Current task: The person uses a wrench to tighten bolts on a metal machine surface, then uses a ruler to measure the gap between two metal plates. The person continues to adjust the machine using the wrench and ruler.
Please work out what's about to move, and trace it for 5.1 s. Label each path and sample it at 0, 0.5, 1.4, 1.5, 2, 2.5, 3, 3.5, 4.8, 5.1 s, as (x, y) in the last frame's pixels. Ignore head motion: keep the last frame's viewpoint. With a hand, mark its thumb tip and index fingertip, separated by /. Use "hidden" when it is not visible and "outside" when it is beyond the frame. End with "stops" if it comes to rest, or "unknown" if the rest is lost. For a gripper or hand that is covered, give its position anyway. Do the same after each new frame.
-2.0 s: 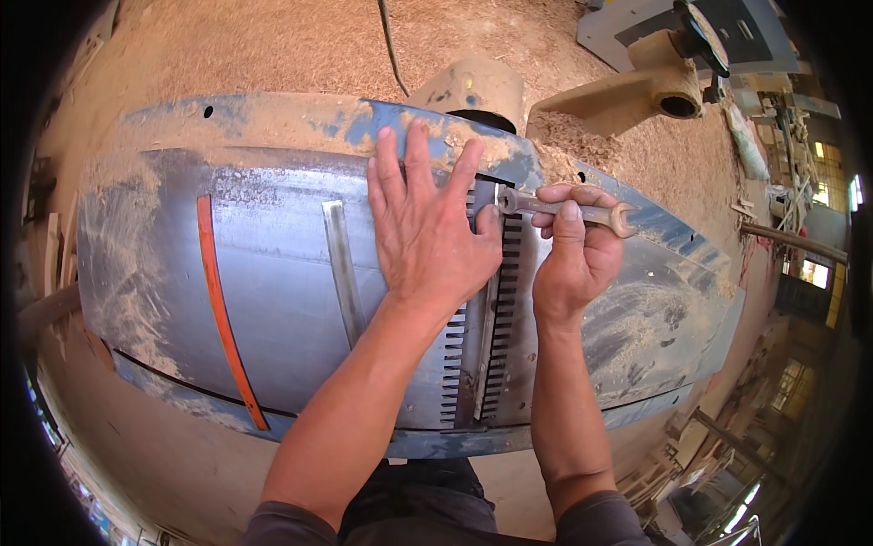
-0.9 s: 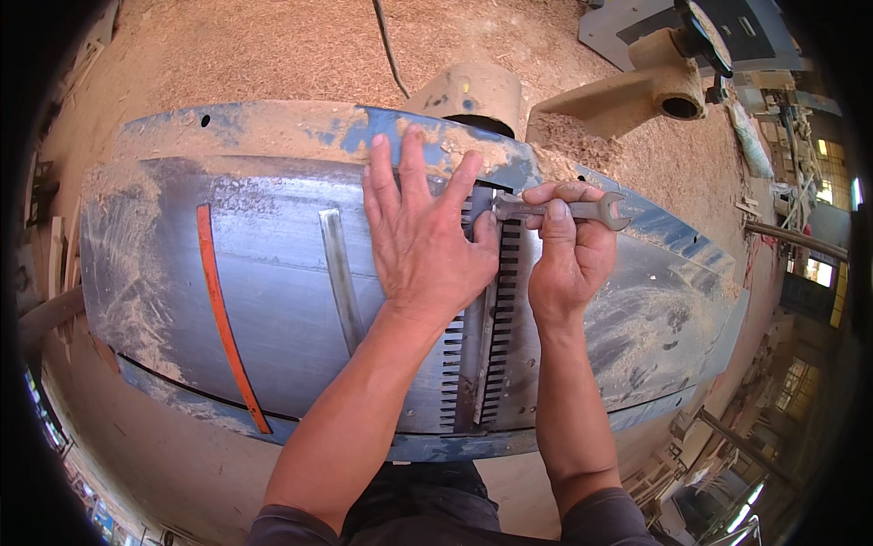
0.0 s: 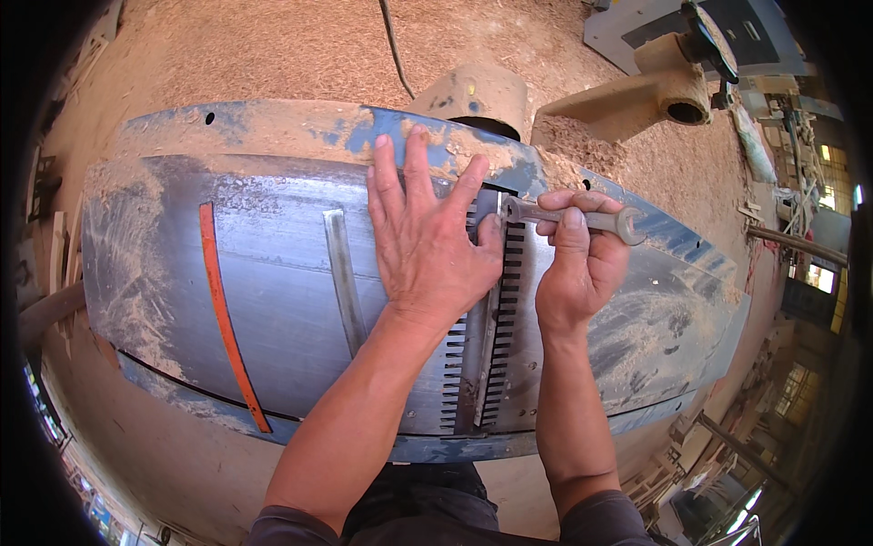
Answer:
steel open-end wrench: (570, 217) (569, 216) (563, 200) (559, 189) (551, 244) (589, 264) (560, 408) (523, 446) (518, 444) (516, 440)
right hand: (568, 209)/(567, 197) (566, 210)/(565, 195) (562, 192)/(563, 180) (554, 181)/(554, 171) (540, 247)/(551, 232) (596, 264)/(600, 249) (566, 408)/(578, 395) (527, 448)/(539, 436) (523, 445)/(533, 437) (518, 440)/(528, 430)

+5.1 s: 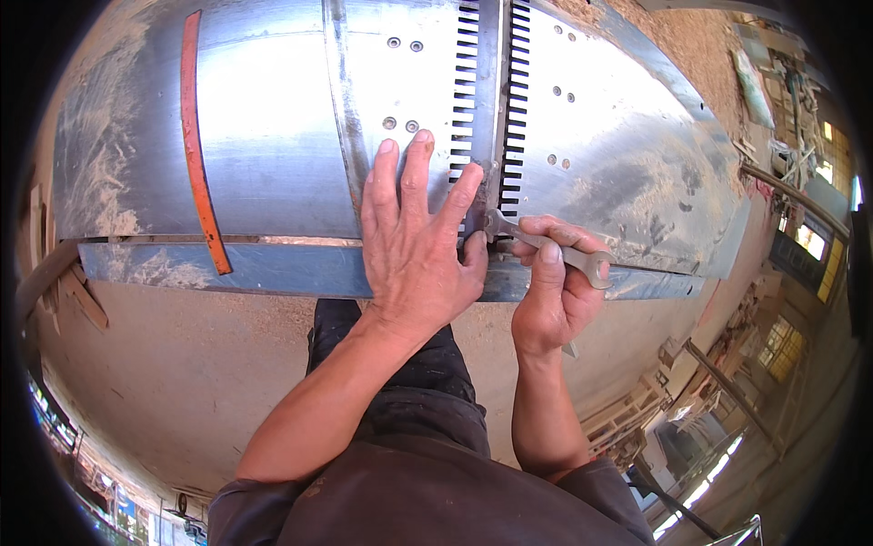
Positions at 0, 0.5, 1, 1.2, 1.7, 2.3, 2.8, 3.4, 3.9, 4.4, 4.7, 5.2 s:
steel open-end wrench: (546, 246) (548, 241) (548, 239) (546, 234) (551, 228) (554, 212) (537, 255) (601, 266) (570, 344) (605, 141) (582, 52) (554, 40)
left hand: (466, 239)/(473, 170) (468, 236)/(473, 169) (467, 232)/(475, 169) (465, 230)/(473, 167) (464, 230)/(472, 165) (463, 230)/(472, 168) (462, 229)/(467, 163) (432, 128)/(416, 57) outside outside outside outside
right hand: (548, 246)/(560, 229) (552, 242)/(561, 225) (553, 239)/(564, 223) (549, 235)/(558, 216) (550, 225)/(555, 207) (558, 207)/(557, 191) (534, 268)/(543, 245) (603, 268)/(607, 252) (567, 346)/(572, 336) (614, 152)/(621, 134) (586, 54)/(592, 43) (544, 42)/(554, 32)

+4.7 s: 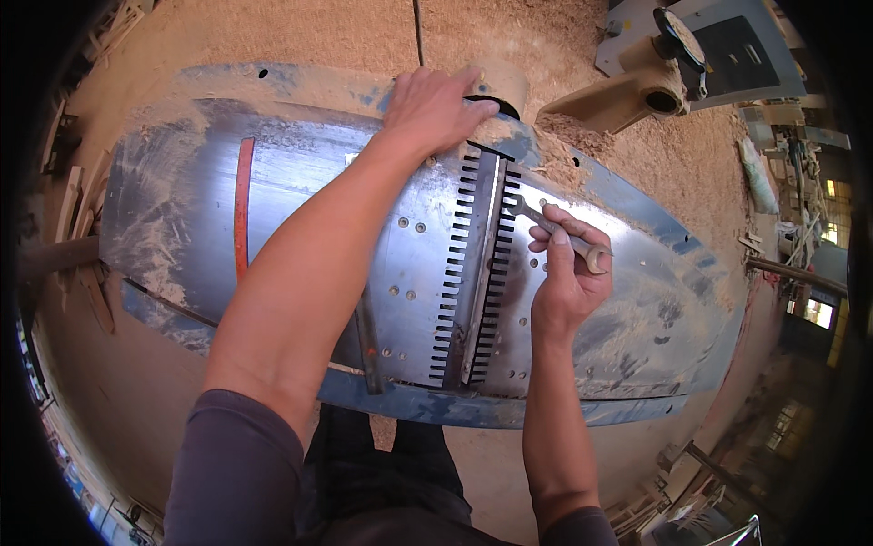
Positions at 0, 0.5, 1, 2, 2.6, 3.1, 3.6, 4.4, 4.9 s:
steel open-end wrench: (557, 231) (536, 218) (547, 162) (567, 215) (561, 192) (553, 181) (550, 178) stops
left hand: (491, 109)/(469, 73) (499, 111)/(466, 72) (488, 106)/(466, 73) (481, 172)/(459, 110) (487, 187)/(471, 122) (486, 187)/(479, 126) (484, 188)/(482, 128) stops
right hand: (559, 233)/(566, 222) (528, 219)/(536, 210) (541, 155)/(547, 150) (571, 212)/(585, 205) (564, 189)/(579, 179) (555, 180)/(569, 168) (554, 176)/(567, 164) stops

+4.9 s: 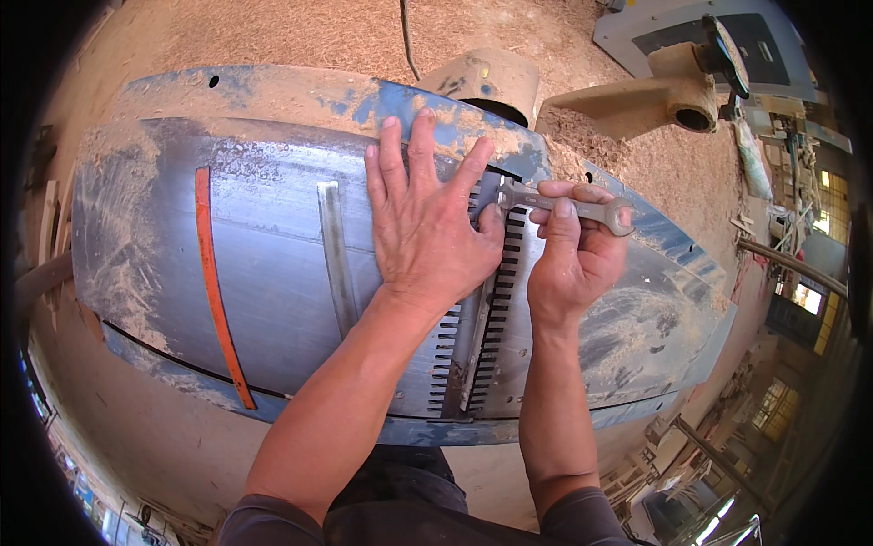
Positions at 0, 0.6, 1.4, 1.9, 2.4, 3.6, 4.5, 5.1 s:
steel open-end wrench: (562, 206) (578, 210) (535, 254) (586, 196) (575, 202) (543, 240) (551, 401) (527, 405)
left hand: (484, 210)/(487, 144) (483, 210)/(484, 145) (485, 209)/(485, 147) (483, 208)/(483, 147) (484, 209)/(485, 149) (483, 207)/(484, 149) (371, 283)/(347, 226) (319, 363)/(312, 336)
right hand: (568, 205)/(582, 192) (574, 205)/(588, 194) (530, 256)/(543, 246) (587, 188)/(595, 180) (572, 194)/(581, 182) (543, 241)/(549, 228) (565, 401)/(569, 392) (544, 404)/(549, 397)

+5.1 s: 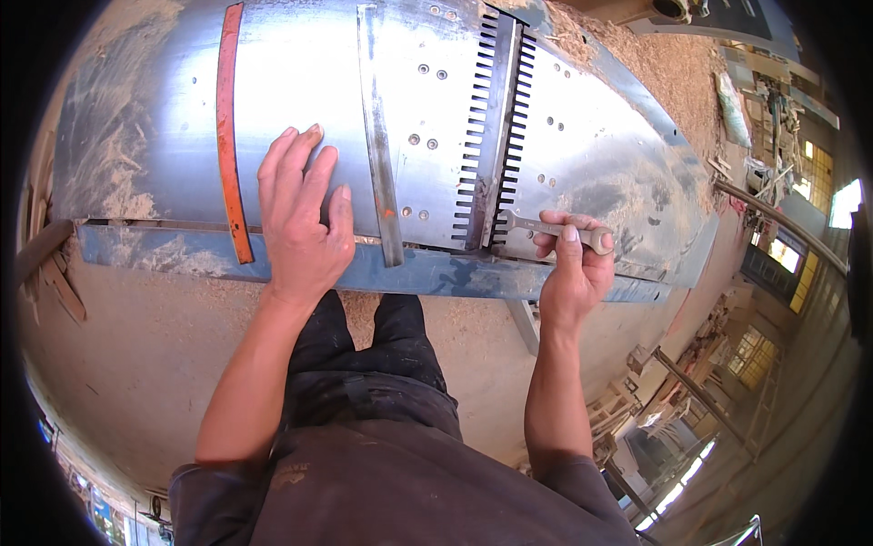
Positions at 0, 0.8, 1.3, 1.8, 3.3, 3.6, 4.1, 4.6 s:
steel open-end wrench: (554, 231) (548, 247) (522, 196) (507, 263) (546, 185) (534, 165) (532, 208) (544, 174)
right hand: (572, 227)/(575, 221) (554, 245)/(558, 239) (519, 193)/(521, 191) (499, 267)/(507, 254) (553, 180)/(555, 176) (536, 157)/(534, 154) (535, 216)/(545, 200) (555, 167)/(558, 161)

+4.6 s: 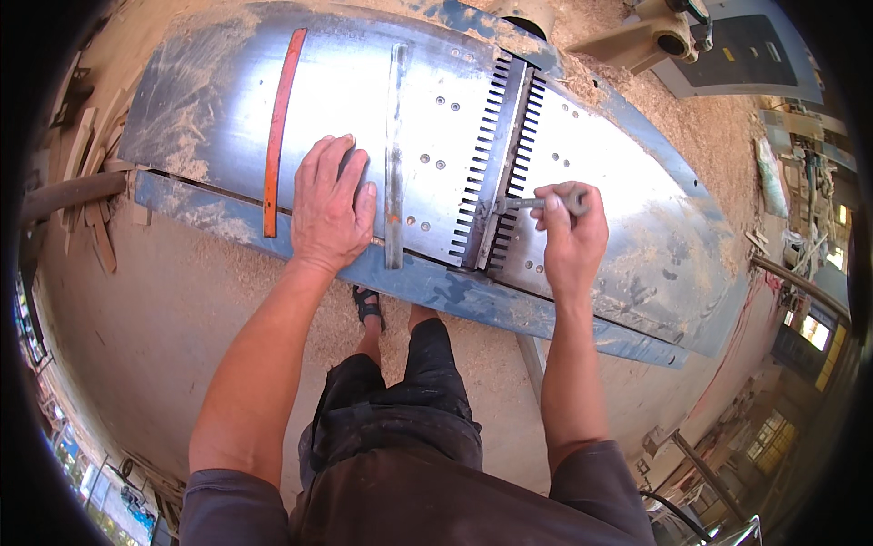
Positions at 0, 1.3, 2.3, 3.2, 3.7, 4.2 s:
steel open-end wrench: (542, 203) (520, 231) (518, 227) (518, 232) (510, 239) (504, 241)
right hand: (552, 196)/(556, 191) (544, 233)/(527, 269) (553, 158)/(554, 200) (566, 177)/(550, 214) (556, 197)/(535, 234) (512, 200)/(504, 243)

